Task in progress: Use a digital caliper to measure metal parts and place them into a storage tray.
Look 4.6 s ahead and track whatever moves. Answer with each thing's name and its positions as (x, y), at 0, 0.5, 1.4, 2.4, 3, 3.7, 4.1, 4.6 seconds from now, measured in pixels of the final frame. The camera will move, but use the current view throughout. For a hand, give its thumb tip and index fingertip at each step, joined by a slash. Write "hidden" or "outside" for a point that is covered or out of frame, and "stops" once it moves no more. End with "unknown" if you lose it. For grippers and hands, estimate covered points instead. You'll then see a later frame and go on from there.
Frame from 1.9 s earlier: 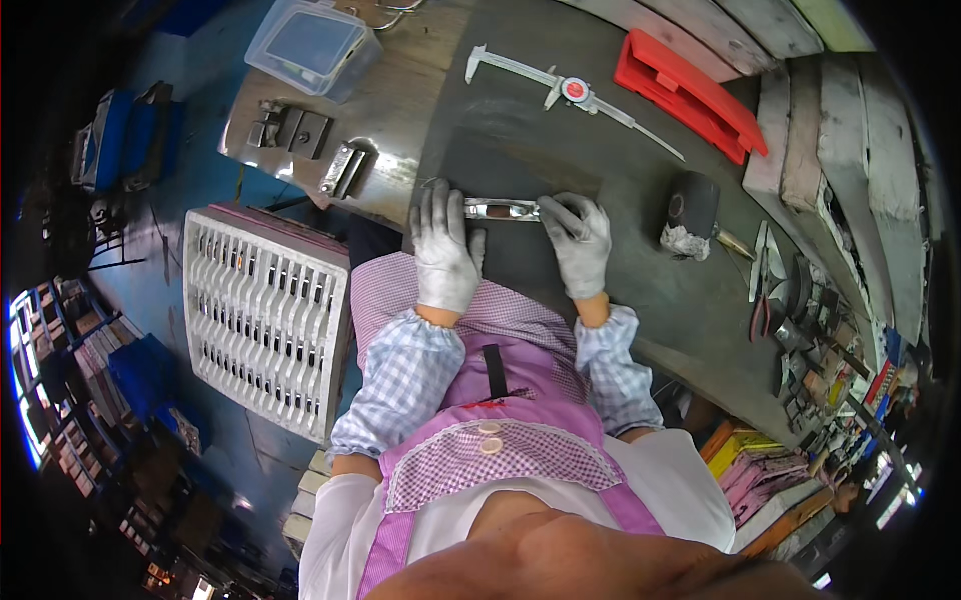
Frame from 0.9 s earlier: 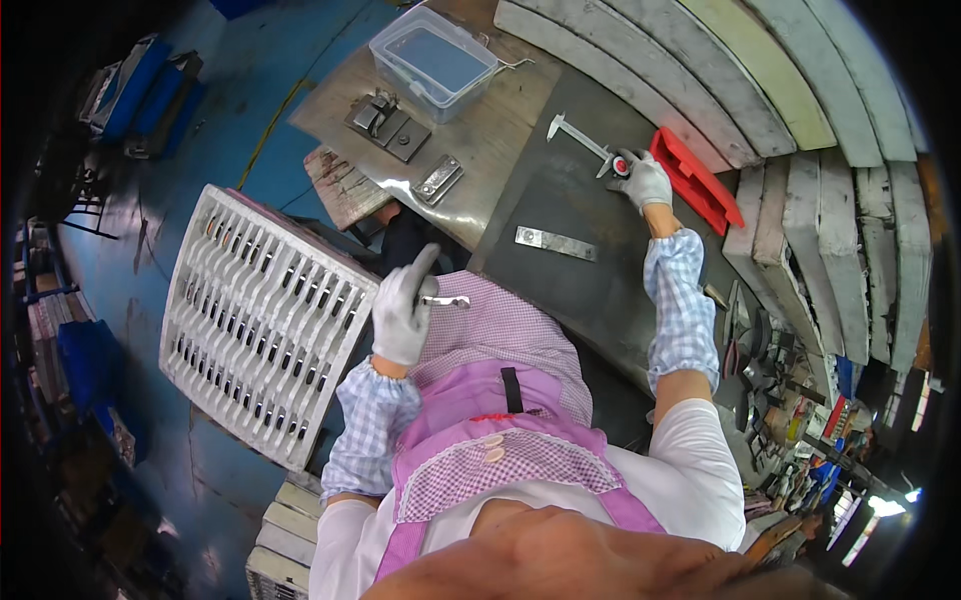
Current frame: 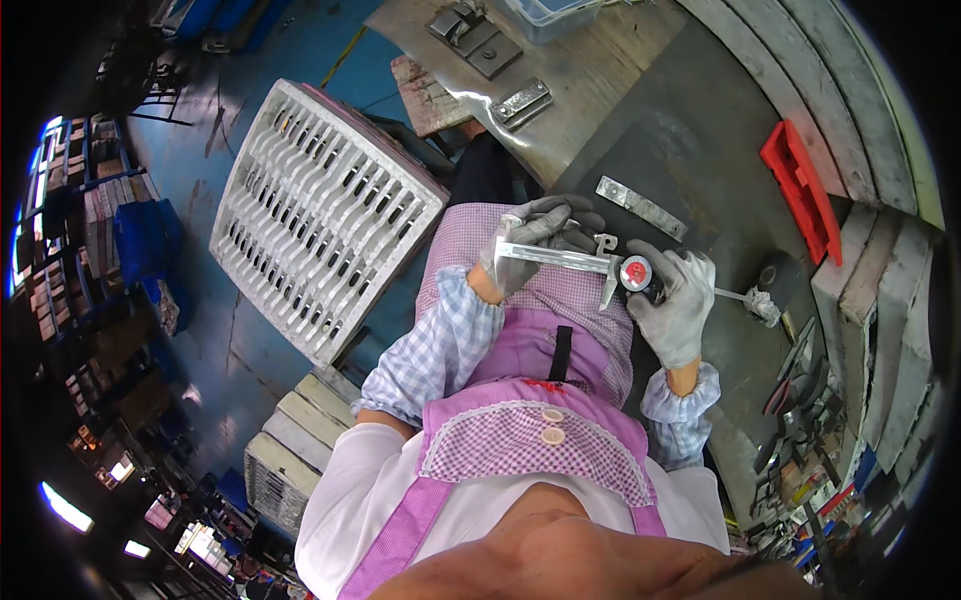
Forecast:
dial caliper: (628, 271) (620, 266) (719, 141) stops
curved chrome metal part: (560, 229) (546, 226) (550, 235) (619, 244) (640, 211) (557, 223) (340, 159) hidden
left hand: (559, 210)/(583, 201) (550, 204)/(569, 202) (553, 238)/(544, 231) (623, 254)/(615, 233) (607, 225)/(605, 177) (540, 234)/(545, 199) (346, 160)/(349, 150) (334, 160)/(326, 157)
right hand: (640, 295)/(638, 248) (625, 285)/(628, 250) (775, 311)/(795, 293) (627, 262)/(628, 242) (669, 237)/(675, 221) (612, 232)/(605, 207) (627, 228)/(619, 208) (622, 231)/(616, 210)

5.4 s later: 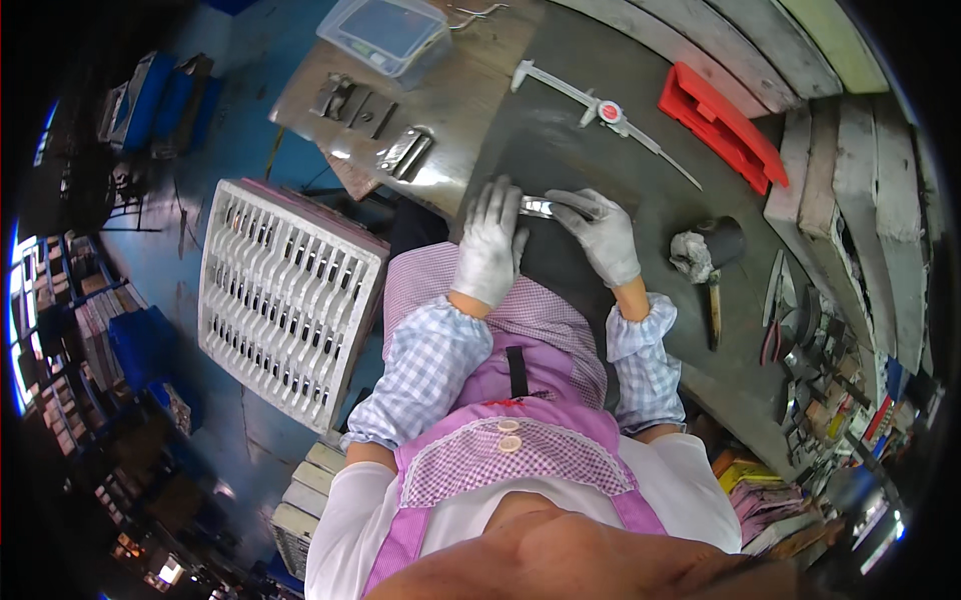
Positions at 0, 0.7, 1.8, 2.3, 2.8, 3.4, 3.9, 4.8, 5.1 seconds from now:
curved chrome metal part: hidden hidden (272, 244) (409, 267) (533, 207) (544, 211) (333, 238) hidden hidden
curved chrome metal part: hidden hidden hidden hidden hidden hidden hidden (358, 252) (534, 205)
left hand: (516, 231)/(512, 190) (530, 236)/(509, 190) (281, 244)/(280, 233) (398, 276)/(395, 261) (511, 227)/(508, 189) (521, 231)/(500, 187) (343, 240)/(340, 221) (357, 258)/(352, 247) (477, 230)/(478, 203)
right hand: (560, 216)/(555, 209) (578, 229)/(579, 207) (552, 235)/(535, 217) (485, 270)/(478, 243) (551, 216)/(544, 205) (582, 235)/(585, 209) (531, 232)/(521, 215) (492, 259)/(480, 237) (543, 225)/(543, 211)

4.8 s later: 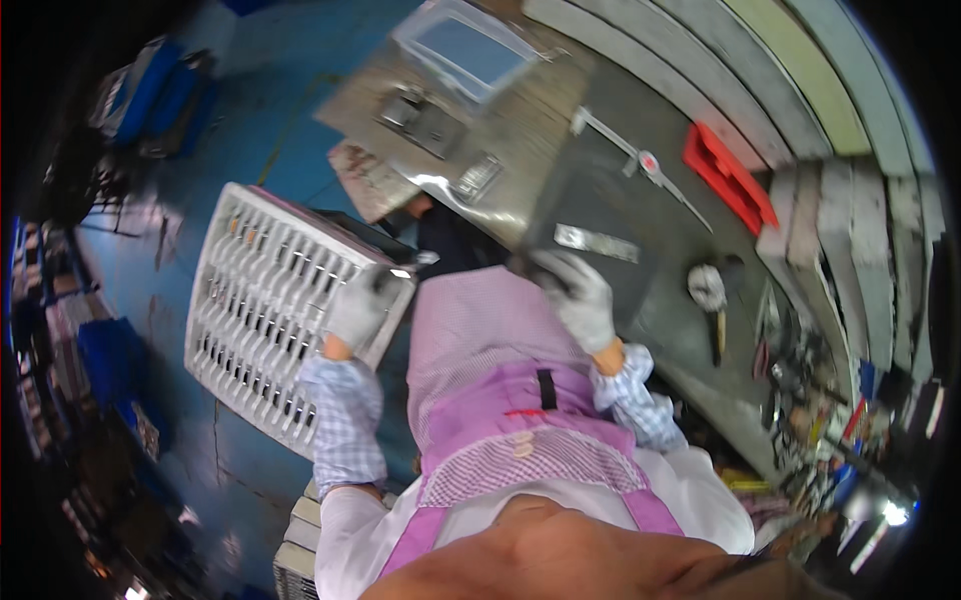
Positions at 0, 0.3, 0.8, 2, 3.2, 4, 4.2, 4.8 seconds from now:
curved chrome metal part: (395, 274) (585, 240) (588, 247) hidden hidden hidden hidden hidden
curved chrome metal part: hidden hidden hidden (260, 242) (580, 242) (583, 239) (579, 239) (586, 248)
left hand: (395, 281)/(386, 269) (530, 260)/(535, 235) (567, 266)/(556, 222) (271, 243)/(271, 232) (558, 261)/(556, 223) stops
right hand: (545, 288)/(536, 267) (594, 258)/(589, 246) (619, 259)/(620, 244) (589, 270)/(581, 254) (596, 242)/(594, 231) (615, 258)/(624, 240) (611, 252)/(615, 237) (617, 267)/(624, 249)

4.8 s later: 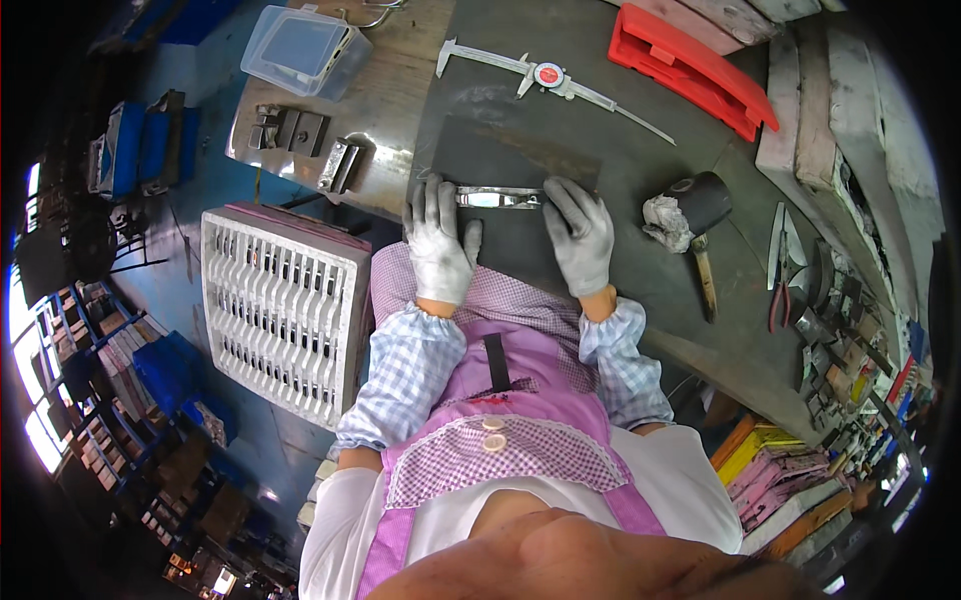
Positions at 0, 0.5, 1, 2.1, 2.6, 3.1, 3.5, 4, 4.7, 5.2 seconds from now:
curved chrome metal part: (497, 196) (459, 239) (249, 244) hidden hidden hidden hidden hidden hidden hidden
curved chrome metal part: hidden hidden hidden (481, 193) (469, 193) (496, 198) (479, 226) (236, 238) hidden hidden
curved chrome metal part: hidden hidden hidden hidden hidden hidden hidden hidden (247, 253) (483, 192)
left hand: (479, 222)/(447, 182) (451, 258)/(443, 218) (250, 245)/(249, 236) (444, 222)/(432, 195) (461, 216)/(443, 178) (480, 219)/(448, 179) (487, 236)/(464, 195) (240, 241)/(239, 230) (256, 254)/(252, 245) (439, 235)/(430, 211)
right hand: (542, 212)/(544, 188) (488, 229)/(465, 214) (512, 220)/(476, 212) (496, 197)/(498, 187) (492, 200)/(491, 190) (535, 222)/(533, 198) (496, 224)/(474, 205) (520, 220)/(498, 204) (463, 241)/(447, 224) (499, 200)/(505, 184)

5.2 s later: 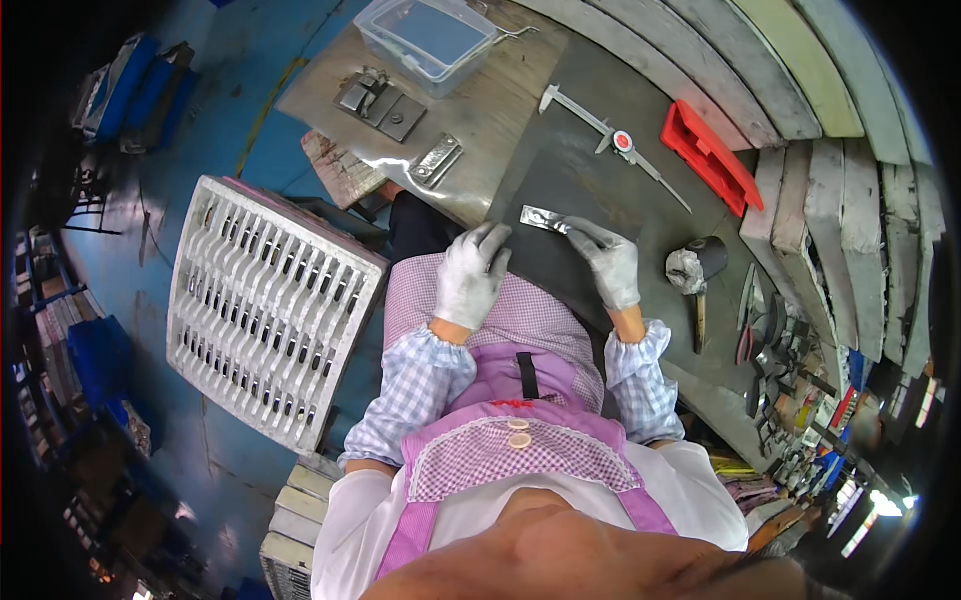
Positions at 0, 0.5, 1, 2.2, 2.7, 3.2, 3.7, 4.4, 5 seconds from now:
curved chrome metal part: hidden hidden hidden (212, 216) (533, 243) (540, 221) (553, 229) (555, 246) (577, 273)
left hand: (503, 252)/(503, 228) (525, 252)/(526, 211) (534, 255)/(530, 212) (211, 220)/(210, 217) (488, 259)/(489, 239) (521, 235)/(518, 197) (524, 247)/(516, 202) (558, 248)/(547, 234) (570, 270)/(551, 269)
right hand: (571, 231)/(569, 220) (592, 249)/(595, 238) (589, 249)/(591, 225) (534, 261)/(515, 240) (543, 250)/(541, 238) (564, 224)/(557, 222) (585, 249)/(588, 235) (684, 282)/(701, 276) (702, 295)/(712, 279)

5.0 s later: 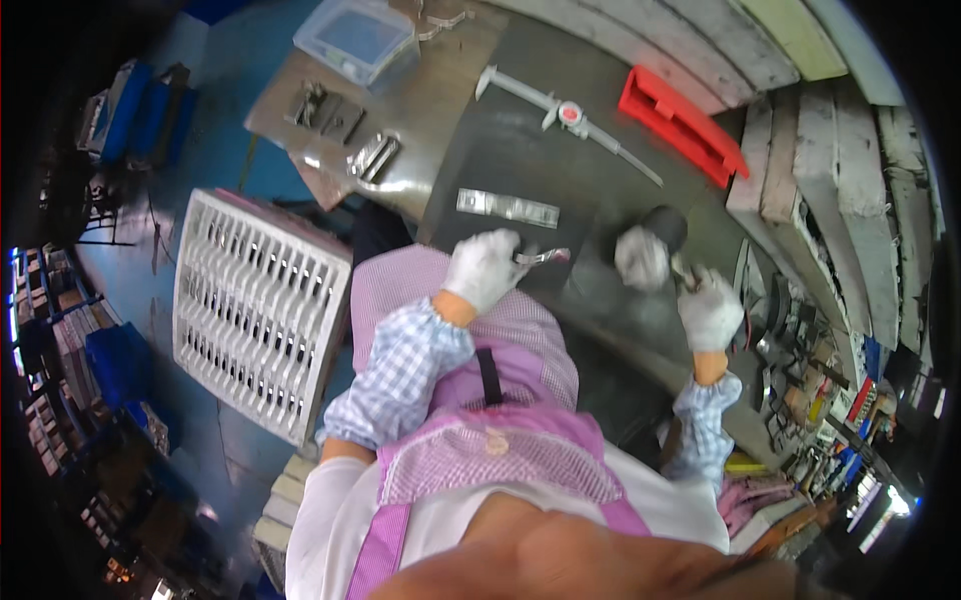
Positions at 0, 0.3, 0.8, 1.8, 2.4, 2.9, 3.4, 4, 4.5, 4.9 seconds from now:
dial caliper: (568, 114) (568, 114) (568, 114) (568, 114) (568, 114) (567, 112) (514, 260) (512, 265) (518, 255) (574, 123)
curved chrome metal part: (535, 258) (501, 241) (492, 209) (506, 215) (511, 210) (460, 226) (456, 246) (448, 250) (449, 243) (482, 231)
left hand: (527, 255)/(506, 255) (488, 248)/(479, 226) (461, 224)/(452, 194) (486, 233)/(464, 192) (488, 229)/(471, 188) (464, 203)/(471, 186) (448, 224)/(476, 218) (444, 231)/(468, 226) (443, 224)/(466, 220) (474, 241)/(465, 230)
right hand: (681, 277)/(691, 258) (510, 253)/(510, 227) (501, 225)/(501, 215) (545, 231)/(545, 220) (545, 231)/(551, 203) (571, 125)/(578, 97) (545, 282)/(525, 234) (532, 284)/(524, 249) (535, 271)/(527, 238) (582, 140)/(590, 108)

